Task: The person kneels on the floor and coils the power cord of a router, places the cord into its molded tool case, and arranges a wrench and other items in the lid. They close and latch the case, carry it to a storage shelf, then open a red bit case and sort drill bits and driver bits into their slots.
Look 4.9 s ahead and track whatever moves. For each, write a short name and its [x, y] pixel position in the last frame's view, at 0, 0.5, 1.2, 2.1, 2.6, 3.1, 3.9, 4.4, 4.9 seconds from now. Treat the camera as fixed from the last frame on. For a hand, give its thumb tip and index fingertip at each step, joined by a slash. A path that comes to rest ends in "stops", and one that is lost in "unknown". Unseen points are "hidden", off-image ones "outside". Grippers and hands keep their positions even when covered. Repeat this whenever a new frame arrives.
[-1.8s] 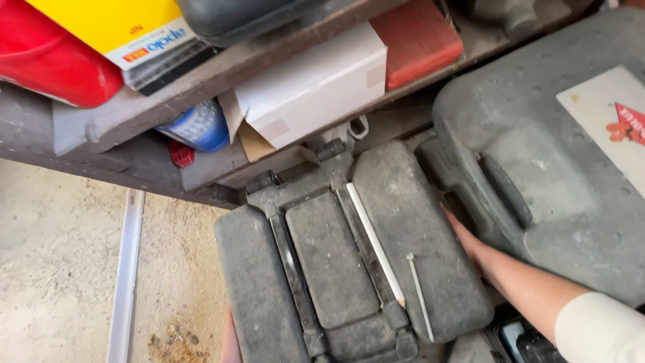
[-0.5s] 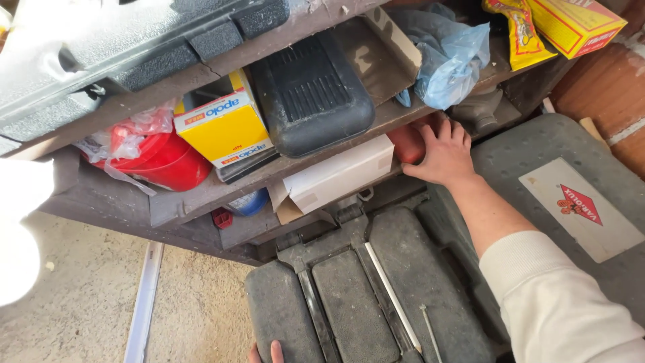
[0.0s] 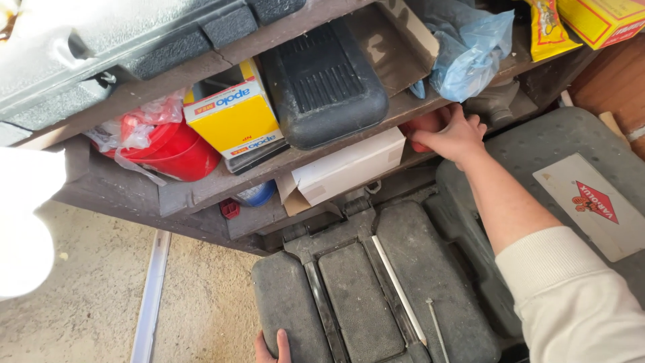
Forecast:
red bit case: [423, 129] [423, 137] [421, 260] [385, 290] [381, 294] [379, 294] [394, 309] [400, 299] [405, 284]
left hand: [281, 327]/[266, 331] [281, 325]/[263, 333] [284, 331]/[261, 320] [371, 326]/[367, 317] [374, 324]/[379, 326] [370, 322]/[375, 330] [343, 324]/[365, 338] [353, 328]/[367, 337] [371, 335]/[358, 327]
right hand: [412, 144]/[447, 110] [411, 156]/[442, 116] [439, 312]/[449, 256] [396, 353]/[402, 280] [394, 355]/[396, 283] [391, 356]/[395, 285] [411, 336]/[405, 280] [432, 294]/[416, 269] [458, 245]/[441, 249]

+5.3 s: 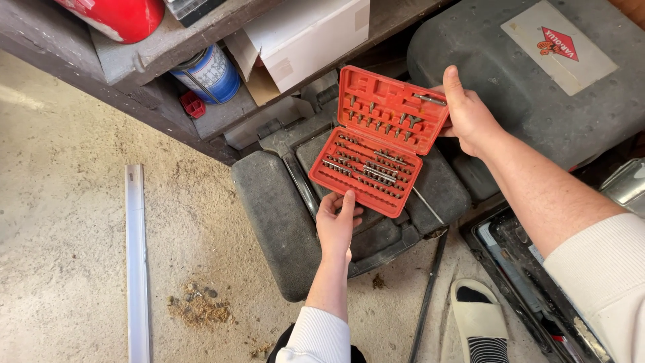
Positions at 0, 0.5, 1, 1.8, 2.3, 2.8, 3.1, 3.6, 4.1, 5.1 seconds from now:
red bit case: [379, 142] [362, 155] [328, 198] [329, 200] [331, 201] [329, 197] [328, 194] [324, 200] stops
long silver screw: [426, 205] [426, 205] [426, 205] [426, 205] [426, 205] [426, 205] [426, 205] [426, 205] [417, 189] [347, 170]
left hand: [352, 191]/[345, 193] [317, 205]/[313, 201] [270, 228]/[268, 220] [273, 230]/[265, 223] [273, 229]/[262, 222] [273, 224]/[264, 217] [269, 221]/[262, 216] [266, 228]/[258, 222] [268, 237]/[259, 225] [271, 235]/[263, 222]
right hand: [450, 66]/[421, 97] [433, 96]/[415, 108] [394, 178]/[392, 177] [390, 194]/[399, 183] [398, 179]/[411, 164] [365, 197]/[372, 177] [386, 177]/[378, 162] [384, 182]/[382, 170] [409, 177]/[407, 161] [347, 159]/[337, 144]

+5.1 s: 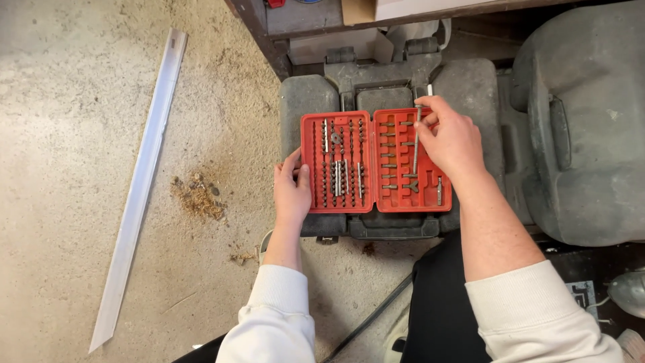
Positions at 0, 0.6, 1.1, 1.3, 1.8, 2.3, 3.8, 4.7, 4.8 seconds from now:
long silver screw: [416, 140] [364, 126] [305, 159] [308, 164] [309, 173] [311, 164] stops
silver socket bit holder: [360, 179] [360, 179] hidden hidden hidden hidden hidden [399, 148] [414, 146]
left hand: [306, 168]/[302, 152] [306, 164]/[303, 151] [302, 165]/[301, 149] [302, 165]/[302, 149] [310, 163]/[302, 149] [315, 163]/[302, 151] [294, 171]/[300, 164] stops
right hand: [419, 129]/[417, 108] [371, 113]/[372, 87] [308, 147]/[307, 127] [310, 147]/[309, 133] [315, 145]/[316, 139] [314, 143]/[318, 143] [363, 192]/[361, 164] [400, 140]/[397, 128] [417, 134]/[416, 124]

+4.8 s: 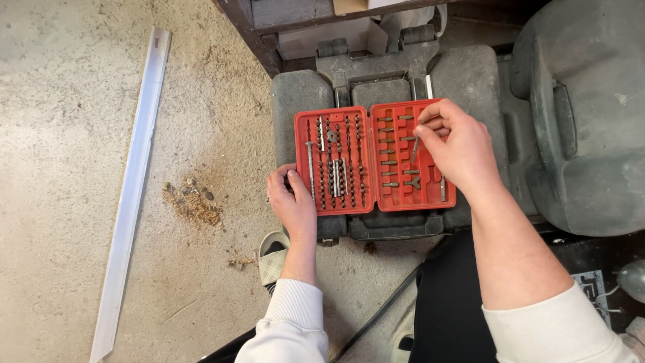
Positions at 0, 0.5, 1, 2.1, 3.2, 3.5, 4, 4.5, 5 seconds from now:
silver socket bit holder: [415, 149] [416, 154] [414, 153] hidden [422, 153] [425, 158] [430, 167] [435, 176] [434, 185]
right hand: [417, 135]/[415, 124] [422, 140]/[420, 132] [417, 149]/[417, 132] [414, 146]/[415, 141] [417, 141]/[418, 139] [414, 139]/[412, 135] [419, 143]/[417, 132] [436, 166]/[437, 165] [438, 186]/[440, 169]

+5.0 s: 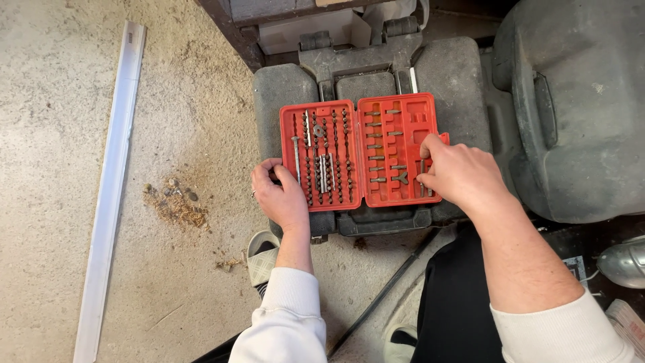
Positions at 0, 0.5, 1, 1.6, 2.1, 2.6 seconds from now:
small gray wing bit: [319, 131] [319, 131] [319, 131] [318, 130] [372, 130] [431, 129]
right hand: [427, 178]/[427, 161] [429, 167]/[425, 166] [418, 161]/[416, 152] [315, 141]/[323, 129] [338, 112]/[338, 114] [437, 128]/[436, 131]

